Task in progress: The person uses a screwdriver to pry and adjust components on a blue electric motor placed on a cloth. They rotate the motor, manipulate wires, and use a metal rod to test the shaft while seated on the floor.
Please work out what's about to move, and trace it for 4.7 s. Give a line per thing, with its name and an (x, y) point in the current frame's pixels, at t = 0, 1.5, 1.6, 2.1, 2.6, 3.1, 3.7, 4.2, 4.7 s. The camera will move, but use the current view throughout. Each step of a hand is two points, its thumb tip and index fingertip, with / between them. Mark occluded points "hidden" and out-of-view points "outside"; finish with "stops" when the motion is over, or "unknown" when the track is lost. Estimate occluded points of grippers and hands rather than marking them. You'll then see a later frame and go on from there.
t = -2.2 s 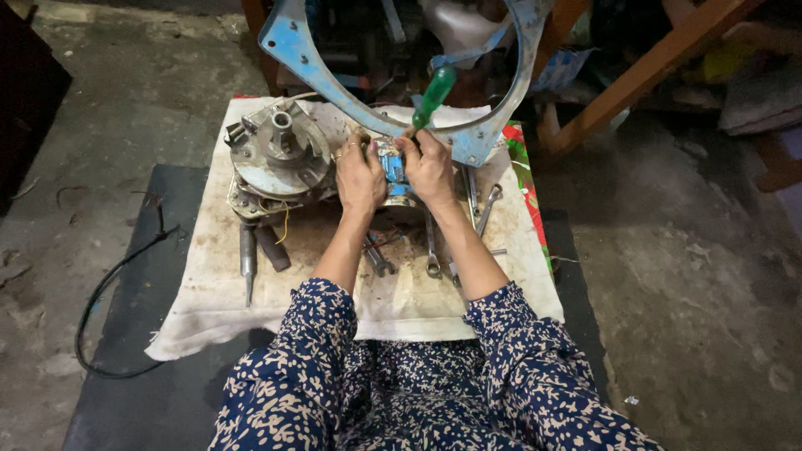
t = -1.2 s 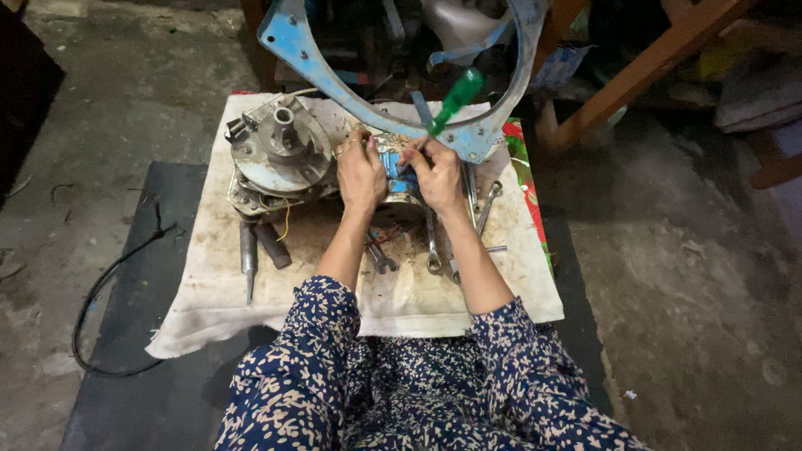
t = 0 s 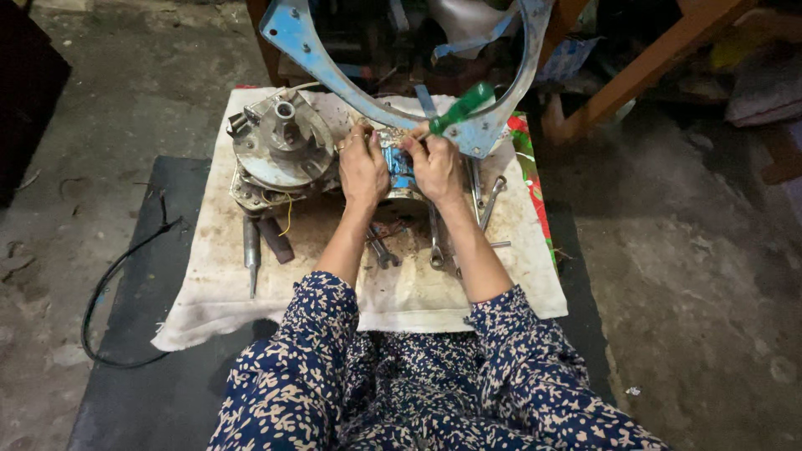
green-handled screwdriver: (442, 123) (447, 152) (448, 151) (457, 156) (454, 164) (454, 154) (455, 160) stops
right hand: (405, 139)/(407, 143) (400, 156)/(403, 154) (399, 155)/(403, 155) (409, 159)/(409, 158) (407, 165)/(409, 166) (408, 157)/(411, 161) stops

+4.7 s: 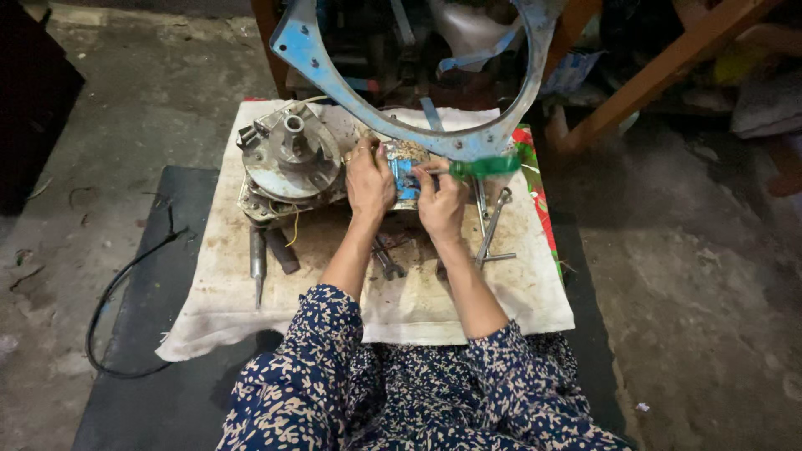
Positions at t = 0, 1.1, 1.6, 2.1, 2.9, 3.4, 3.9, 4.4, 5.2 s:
green-handled screwdriver: (462, 169) (455, 157) (498, 188) (477, 176) stops
left hand: (379, 147)/(376, 143) (379, 147)/(375, 141) (379, 161)/(376, 148) (409, 189)/(403, 175) (358, 203)/(354, 199) (441, 195)/(398, 144) (474, 174)/(453, 126) (437, 231)/(412, 175) (446, 197)/(439, 193)
right hand: (417, 168)/(418, 169) (415, 153)/(417, 157) (464, 177)/(459, 190) (441, 189)/(448, 199) (441, 189)/(446, 198) (439, 189)/(446, 201) (437, 202)/(450, 191) (441, 190)/(445, 200) (440, 197)/(445, 200)

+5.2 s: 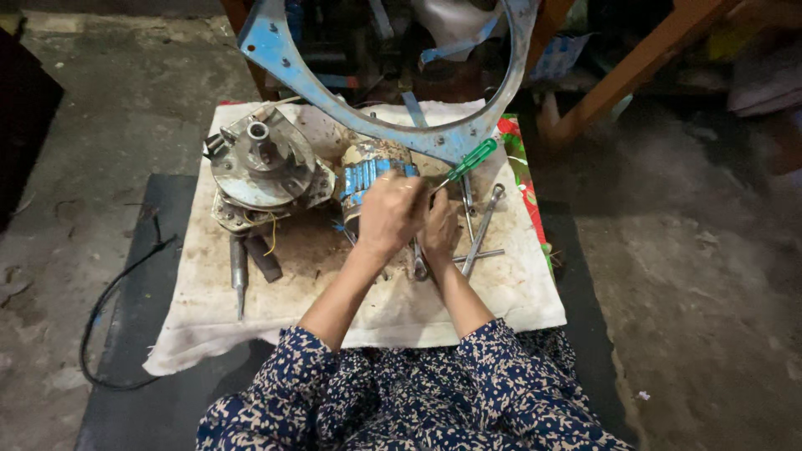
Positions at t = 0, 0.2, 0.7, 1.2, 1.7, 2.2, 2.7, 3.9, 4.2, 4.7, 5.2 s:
green-handled screwdriver: (457, 172) (457, 173) (474, 159) (399, 121) (425, 139) (428, 146) (418, 129) (390, 108) (401, 104) (426, 180) (437, 163)
left hand: (425, 196)/(418, 192) (420, 178)/(365, 117) (412, 187)/(363, 134) (389, 161)/(363, 128) (401, 191)/(361, 136) (402, 189)/(361, 134) (398, 189)/(361, 134) (385, 169)/(362, 131) (398, 188)/(360, 134) (391, 179)/(360, 134) (396, 187)/(362, 134)
right hand: (424, 195)/(430, 197) (423, 192)/(431, 194) (422, 159)/(420, 161) (378, 149)/(382, 146) (389, 157)/(393, 154) (389, 156)/(393, 154) (385, 150)/(385, 149) (376, 153)/(382, 158) (377, 147)/(380, 150) (383, 176)/(388, 173) (387, 171)/(392, 170)

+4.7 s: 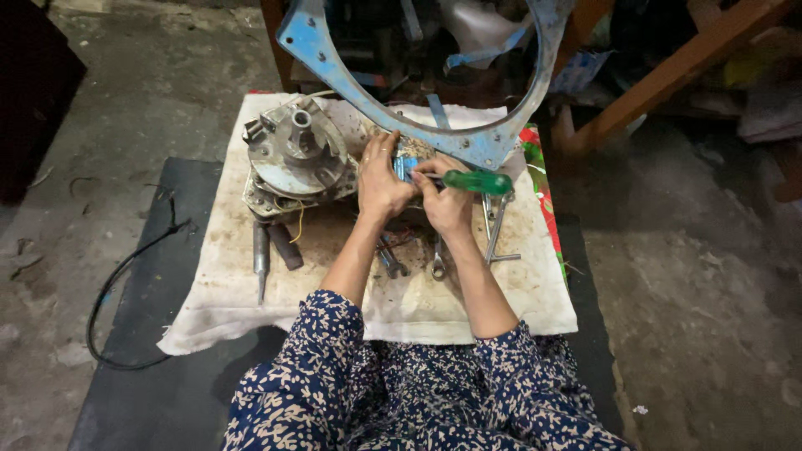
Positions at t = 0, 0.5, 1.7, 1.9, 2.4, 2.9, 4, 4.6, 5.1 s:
green-handled screwdriver: (456, 180) (466, 165) (462, 137) (464, 135) (469, 161) (464, 175) (472, 142) (478, 149) (470, 143)
left hand: (419, 177)/(392, 132) (423, 186)/(393, 132) (426, 183)/(393, 132) (425, 182)/(392, 131) (424, 185)/(391, 133) (421, 191)/(393, 133) (426, 210)/(392, 130) stops
right hand: (414, 174)/(420, 171) (417, 169)/(421, 168) (417, 151)/(421, 154) (415, 145)/(420, 145) (418, 171)/(423, 173) (423, 174)/(428, 173) (424, 160)/(424, 164) (429, 165)/(426, 173) (425, 172)/(430, 177)

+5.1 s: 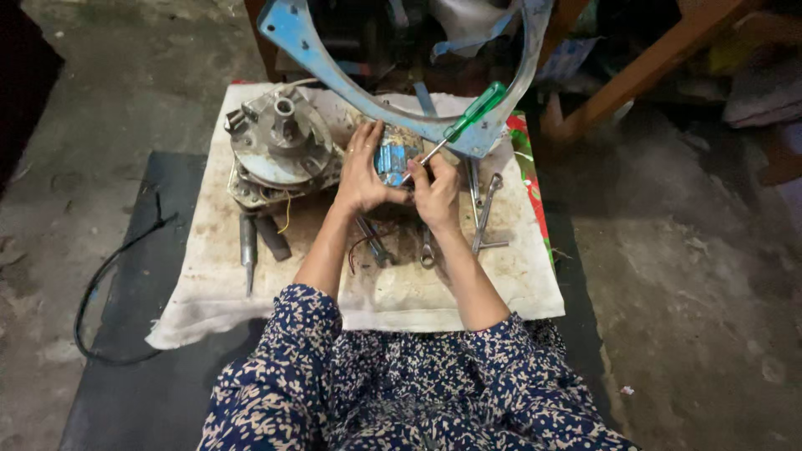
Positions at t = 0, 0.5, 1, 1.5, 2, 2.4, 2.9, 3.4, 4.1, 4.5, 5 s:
green-handled screwdriver: (454, 132) (477, 150) (436, 158) (438, 157) (438, 157) (435, 163) stops
blue electric motor: (395, 164) (399, 166) (403, 170) stops
round metal motor cover holding a capacitor: hidden hidden hidden hidden hidden hidden hidden hidden (629, 174) (487, 124) (482, 116)
thin metal rod: hidden hidden hidden hidden hidden hidden hidden hidden (626, 200) (505, 128) (495, 126)
left hand: (410, 198)/(377, 121) (412, 202)/(377, 121) (397, 146)/(379, 123) (403, 127)/(371, 122) (402, 126)/(371, 120) (393, 123)/(372, 121) (387, 125)/(378, 123) (390, 126)/(378, 119) (394, 130)/(383, 123) (391, 127)/(379, 120) (388, 126)/(378, 123)
right hand: (409, 162)/(415, 168) (452, 185)/(459, 195) (443, 195)/(448, 197) (437, 189)/(444, 193) (443, 187)/(443, 185) (599, 195)/(605, 195) (553, 231)/(568, 231) (561, 230)/(570, 229) (643, 197)/(642, 186) (520, 128)/(513, 122) (512, 121)/(502, 129)

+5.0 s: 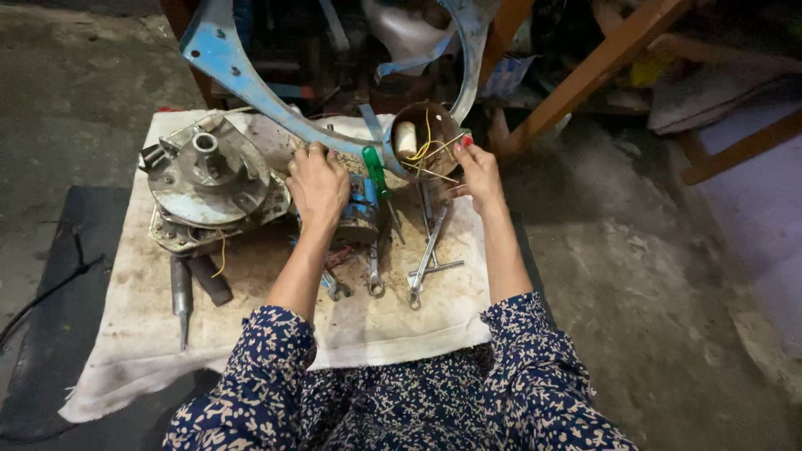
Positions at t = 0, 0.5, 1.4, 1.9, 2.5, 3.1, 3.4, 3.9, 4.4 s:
blue electric motor: (350, 200) (354, 204) (351, 204) (351, 207) (334, 207) (334, 207) (337, 208) stops
round metal motor cover holding a capacitor: (426, 142) (453, 191) (433, 227) (433, 227) (433, 227) (433, 227) (433, 227) (435, 220) (474, 206)
thin metal rod: (441, 149) (473, 191) (441, 209) (432, 205) (419, 200) (320, 229) (297, 239) (298, 241) (296, 247)
left hand: (332, 154)/(322, 150) (335, 156)/(326, 152) (332, 156)/(322, 153) (333, 156)/(324, 155) (386, 195)/(380, 180) (326, 245)/(312, 213) (296, 257)/(296, 243) (303, 257)/(291, 255) (305, 261)/(289, 257)
right hand: (458, 144)/(449, 152) (485, 201)/(480, 197) (458, 206)/(469, 195) (444, 197)/(447, 181) (428, 180)/(435, 159) (371, 221)/(383, 206) (369, 239)/(376, 221) (453, 220)/(473, 209) (490, 217)/(502, 219)

